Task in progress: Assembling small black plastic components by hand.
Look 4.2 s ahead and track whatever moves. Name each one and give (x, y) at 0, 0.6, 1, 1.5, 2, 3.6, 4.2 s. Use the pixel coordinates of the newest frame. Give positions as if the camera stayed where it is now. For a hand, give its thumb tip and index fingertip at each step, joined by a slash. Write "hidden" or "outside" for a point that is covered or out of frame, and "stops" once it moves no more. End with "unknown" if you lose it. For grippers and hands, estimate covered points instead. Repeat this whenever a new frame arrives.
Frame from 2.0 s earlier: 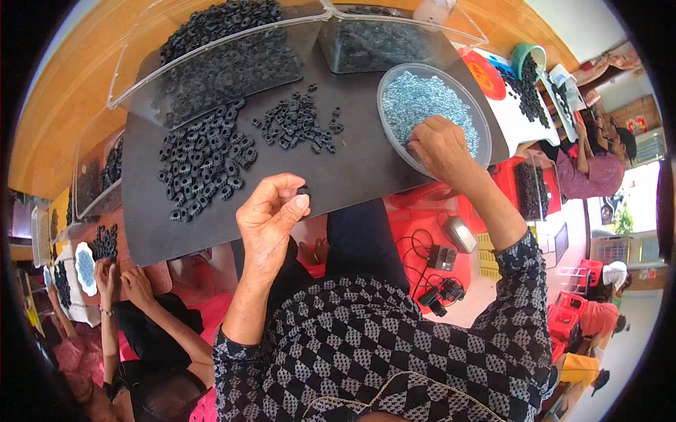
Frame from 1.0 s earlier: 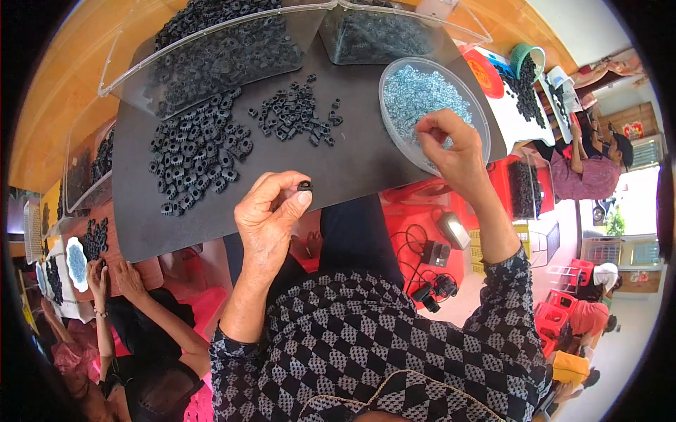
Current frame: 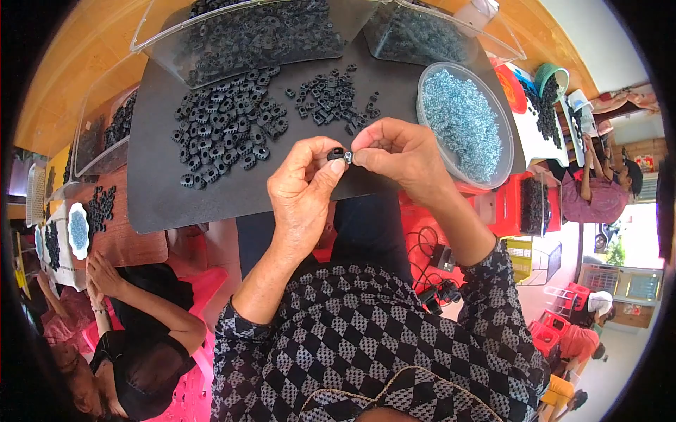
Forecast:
black plastic cord-lock housing: (336, 154) (318, 127) (308, 127) (313, 144) (323, 157) (318, 152) (309, 163)
small metal spring: (349, 157) (338, 144) (331, 136) (329, 138) (331, 155) (320, 150) (310, 162)
left hand: (342, 160)/(340, 147) (322, 133)/(313, 121) (309, 134)/(304, 121) (315, 154)/(312, 135) (327, 163)/(327, 147) (322, 160)/(317, 144) (312, 169)/(308, 153)
right hand: (361, 156)/(359, 151) (334, 147)/(341, 136) (339, 143)/(344, 133) (338, 146)/(340, 137) (336, 150)/(335, 145) (337, 165)/(335, 150) (340, 167)/(345, 157)

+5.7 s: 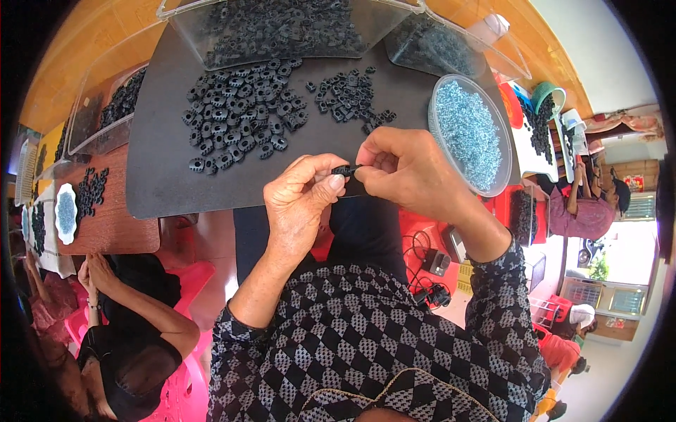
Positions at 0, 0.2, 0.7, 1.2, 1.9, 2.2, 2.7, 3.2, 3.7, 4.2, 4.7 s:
left hand: (342, 178)/(340, 161) (342, 176)/(342, 162) (336, 174)/(337, 157) (338, 180)/(338, 164) (340, 179)/(341, 165) (340, 183)/(341, 168) (343, 191)/(344, 176) (337, 179)/(338, 160) (337, 180)/(338, 162) (340, 188)/(341, 174) (340, 184)/(341, 172)
right hand: (363, 172)/(369, 165) (361, 171)/(368, 162) (359, 171)/(364, 162) (361, 175)/(365, 164) (358, 172)/(364, 165) (355, 174)/(361, 168) (361, 181)/(366, 173) (353, 172)/(355, 167) (356, 173)/(360, 167) (358, 180)/(361, 171) (354, 178)/(357, 167)

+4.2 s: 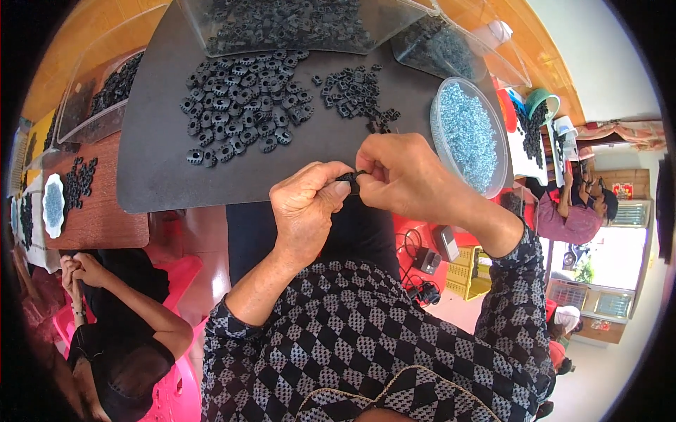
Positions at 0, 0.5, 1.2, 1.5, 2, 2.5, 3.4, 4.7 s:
black plastic cord-lock housing: (345, 178) (342, 172) (339, 164) (338, 165) (338, 169) (338, 169) (340, 174) (344, 179)
small black plastic plunger: (356, 174) (353, 168) (351, 156) (348, 158) (347, 161) (348, 161) (349, 168) (352, 176)
left hand: (347, 185)/(349, 171) (347, 181)/(348, 169) (340, 171)/(341, 153) (338, 174)/(339, 153) (339, 176)/(340, 158) (339, 177)/(340, 159) (343, 181)/(344, 167) (342, 186)/(343, 172)
right hand: (366, 178)/(370, 169) (362, 176)/(366, 164) (359, 164)/(355, 156) (355, 162)/(352, 156) (354, 165)/(353, 156) (356, 165)/(354, 157) (359, 170)/(363, 163) (361, 195)/(366, 185)

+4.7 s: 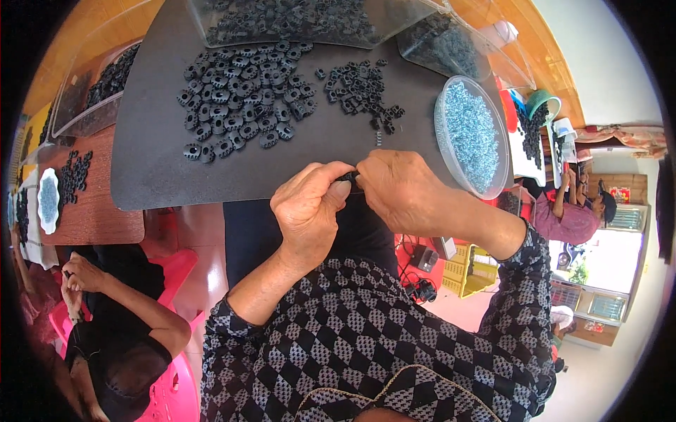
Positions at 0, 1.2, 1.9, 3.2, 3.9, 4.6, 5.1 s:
black plastic cord-lock housing: (348, 177) (351, 157) (349, 159) (496, 61) hidden hidden hidden
small black plastic plunger: (356, 174) (357, 149) (353, 150) hidden hidden hidden hidden
left hand: (345, 184)/(347, 170) (350, 162)/(353, 149) (335, 148)/(348, 157) (363, 150)/(369, 135) (357, 125)/(372, 115) (349, 129)/(351, 121) (346, 135)/(351, 122)
right hand: (365, 194)/(371, 184) (359, 176)/(358, 138) (351, 172)/(359, 149) (490, 63)/(500, 75) (486, 52)/(485, 47) (377, 145)/(391, 137) (379, 140)/(387, 136)

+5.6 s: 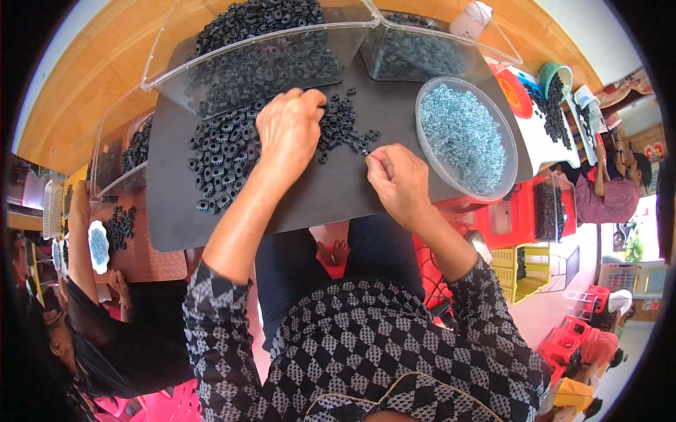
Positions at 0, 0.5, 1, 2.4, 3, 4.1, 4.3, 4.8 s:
small metal spring: (365, 153) (364, 154) (368, 151) (328, 193) hidden (322, 189) (322, 190) (316, 189)
small black plastic plunger: hidden hidden hidden hidden hidden (381, 132) (384, 136) (359, 161)
left hand: (315, 109)/(317, 102) (325, 100)/(324, 96) (331, 112)/(323, 108) (327, 196)/(328, 180) (333, 200)/(329, 186) (327, 197)/(325, 185) stops
right hand: (369, 163)/(379, 160) (366, 165)/(375, 162) (370, 162)/(379, 160) (341, 194)/(344, 202) (336, 186)/(343, 198) (387, 139)/(391, 132) (385, 138)/(394, 132) (364, 165)/(370, 152)

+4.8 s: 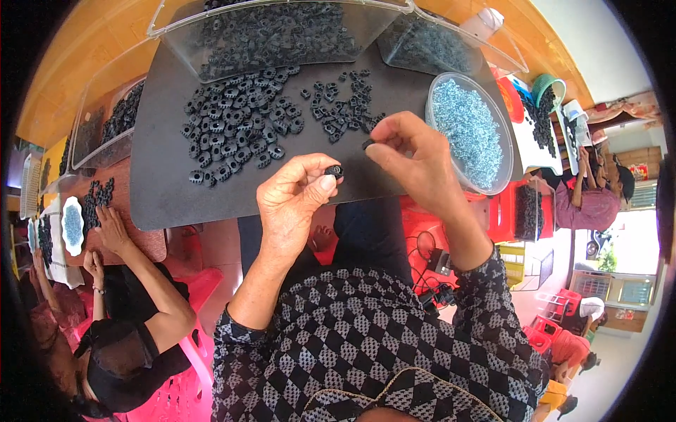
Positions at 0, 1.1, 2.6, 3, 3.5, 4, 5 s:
black plastic cord-lock housing: (334, 171) (332, 172) (335, 184) (338, 190) (336, 185) (335, 182) (335, 175)
small black plastic plunger: (369, 145) (342, 164) (344, 179) (349, 185) (347, 181) (346, 179) (345, 171)
left hand: (333, 176)/(333, 162) (335, 178)/(335, 164) (340, 190)/(335, 178) (342, 197)/(338, 186) (337, 192)/(335, 179) (337, 190)/(334, 177) (334, 186)/(332, 171)
right hand: (374, 150)/(381, 136) (349, 166)/(349, 158) (353, 191)/(364, 189) (356, 193)/(367, 187) (356, 195)/(367, 188) (353, 194)/(362, 187) (351, 192)/(355, 173)

